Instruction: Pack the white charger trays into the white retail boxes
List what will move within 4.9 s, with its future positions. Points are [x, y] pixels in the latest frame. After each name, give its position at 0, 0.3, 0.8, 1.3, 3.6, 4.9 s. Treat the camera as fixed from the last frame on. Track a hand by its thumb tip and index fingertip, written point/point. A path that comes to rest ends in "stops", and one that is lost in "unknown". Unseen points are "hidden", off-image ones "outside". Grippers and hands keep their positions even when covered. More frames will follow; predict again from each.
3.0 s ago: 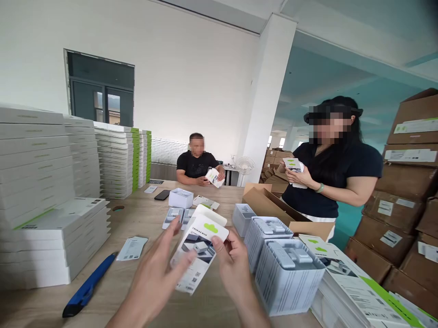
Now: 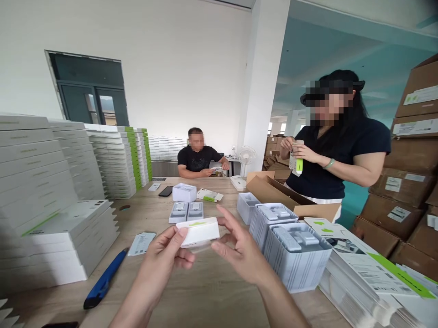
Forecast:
white and green retail box: [198, 232] [191, 300] [164, 327] outside [115, 326] [153, 299]
white charger tray: [196, 210] [196, 210] [196, 210] [196, 210] [197, 249] [202, 292]
small white paper leaflet: [142, 243] [142, 243] [142, 243] [135, 250] hidden hidden
left hand: [188, 229]/[194, 232] [178, 290]/[182, 250] outside outside [117, 313]/[135, 294] outside/[159, 265]
right hand: [215, 241]/[215, 212] [204, 241]/[202, 239] [152, 255]/[151, 248] [138, 260]/[134, 257] [191, 269]/[192, 252] outside/[222, 271]

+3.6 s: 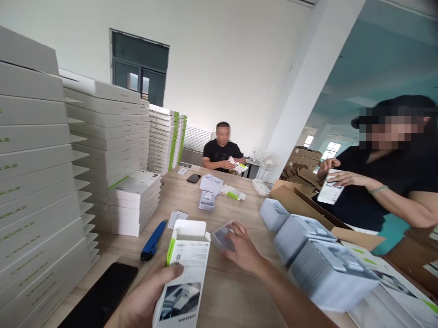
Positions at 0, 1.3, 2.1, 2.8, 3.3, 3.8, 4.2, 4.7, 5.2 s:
white and green retail box: [183, 278] [208, 268] [265, 300] outside outside [238, 303] [242, 301] [242, 293] [242, 288]
white charger tray: [226, 237] [240, 274] [251, 263] hidden hidden hidden hidden hidden hidden
left hand: [187, 268]/[194, 259] [201, 291]/[211, 241] [280, 304]/[265, 275] [245, 281]/[239, 270] [247, 287]/[241, 282] [245, 326]/[239, 275] [239, 313]/[240, 276] [241, 302]/[237, 265] [240, 300]/[239, 258]
right hand: [225, 253]/[225, 239] outside/[269, 265] [290, 298]/[274, 266] [270, 275]/[253, 283] [264, 283]/[254, 290] [258, 281]/[256, 280] [263, 277]/[259, 281] [268, 280]/[253, 269] [267, 286]/[252, 265]

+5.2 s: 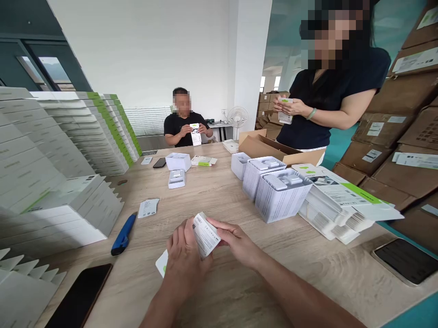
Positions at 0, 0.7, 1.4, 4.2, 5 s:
white and green retail box: [200, 240] [205, 239] [198, 238] [219, 155] [219, 155]
white and green retail box: [346, 192] [346, 192] [346, 192] [351, 142] [161, 256]
left hand: [204, 247]/[195, 219] [205, 250]/[200, 219] [205, 248]/[195, 219] [190, 235]/[187, 220] [148, 234]/[184, 235]
right hand: [215, 230]/[206, 219] [218, 232]/[206, 220] [209, 250]/[202, 221] [380, 165]/[365, 163] [178, 217]/[180, 210]

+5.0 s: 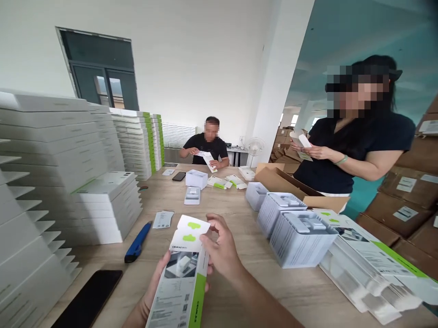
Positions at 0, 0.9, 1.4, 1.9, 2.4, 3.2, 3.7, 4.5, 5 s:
white and green retail box: [182, 276] [211, 238] [201, 234] [198, 238] [205, 225] [211, 227] [215, 209] [220, 214] [212, 232]
left hand: [174, 248]/[204, 259] [217, 223]/[221, 219] [215, 228]/[217, 213] [206, 247]/[211, 204] [208, 231]/[208, 205] [210, 236]/[216, 200] [214, 215]/[201, 192] [214, 232]/[209, 197] [211, 241]/[205, 195]
right hand: [201, 237]/[202, 230] [230, 235]/[221, 216] [216, 224]/[220, 211] [226, 225]/[218, 199] [215, 231]/[206, 238] [225, 222]/[227, 222] [232, 207]/[231, 206] [236, 206]/[236, 197] [237, 213]/[227, 206]

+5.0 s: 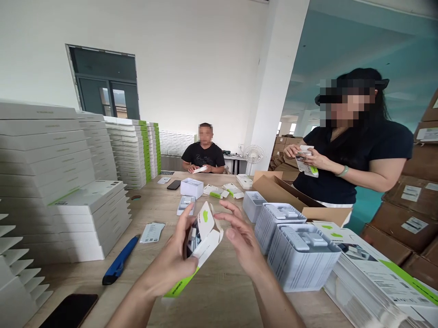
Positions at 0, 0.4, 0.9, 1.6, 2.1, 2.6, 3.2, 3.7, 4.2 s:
white and green retail box: [198, 248] [192, 267] [207, 219] [207, 223] [213, 228] [209, 220] [155, 297] [171, 291] [185, 285]
left hand: [195, 260]/[193, 206] [185, 270]/[205, 218] [192, 227]/[191, 204] [201, 221]/[201, 215] [204, 225]/[205, 217] [197, 214]/[204, 217] [176, 289]/[182, 269] unknown
right hand: [224, 228]/[215, 219] [221, 236]/[213, 223] [230, 223]/[224, 222] [225, 224]/[217, 224] [231, 224]/[222, 217] [224, 229]/[227, 198] [205, 237]/[206, 255] [157, 242]/[154, 235] [147, 240]/[147, 243]

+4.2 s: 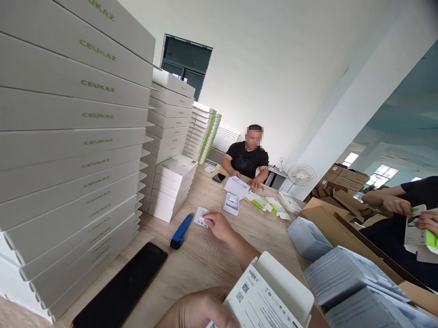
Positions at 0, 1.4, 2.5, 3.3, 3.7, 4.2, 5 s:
white and green retail box: [267, 299] [229, 278] outside outside outside outside outside
white charger tray: [231, 203] [251, 232] outside [271, 296] [278, 266] hidden hidden
left hand: [237, 294]/[249, 296] [230, 276]/[234, 270] outside/[235, 293] outside/[275, 293] [294, 301]/[273, 283] [281, 302]/[272, 289] outside/[275, 316]
right hand: [204, 221]/[202, 223] [251, 249]/[247, 248] outside outside/[353, 318] [318, 295]/[308, 278] [304, 303]/[287, 317] outside

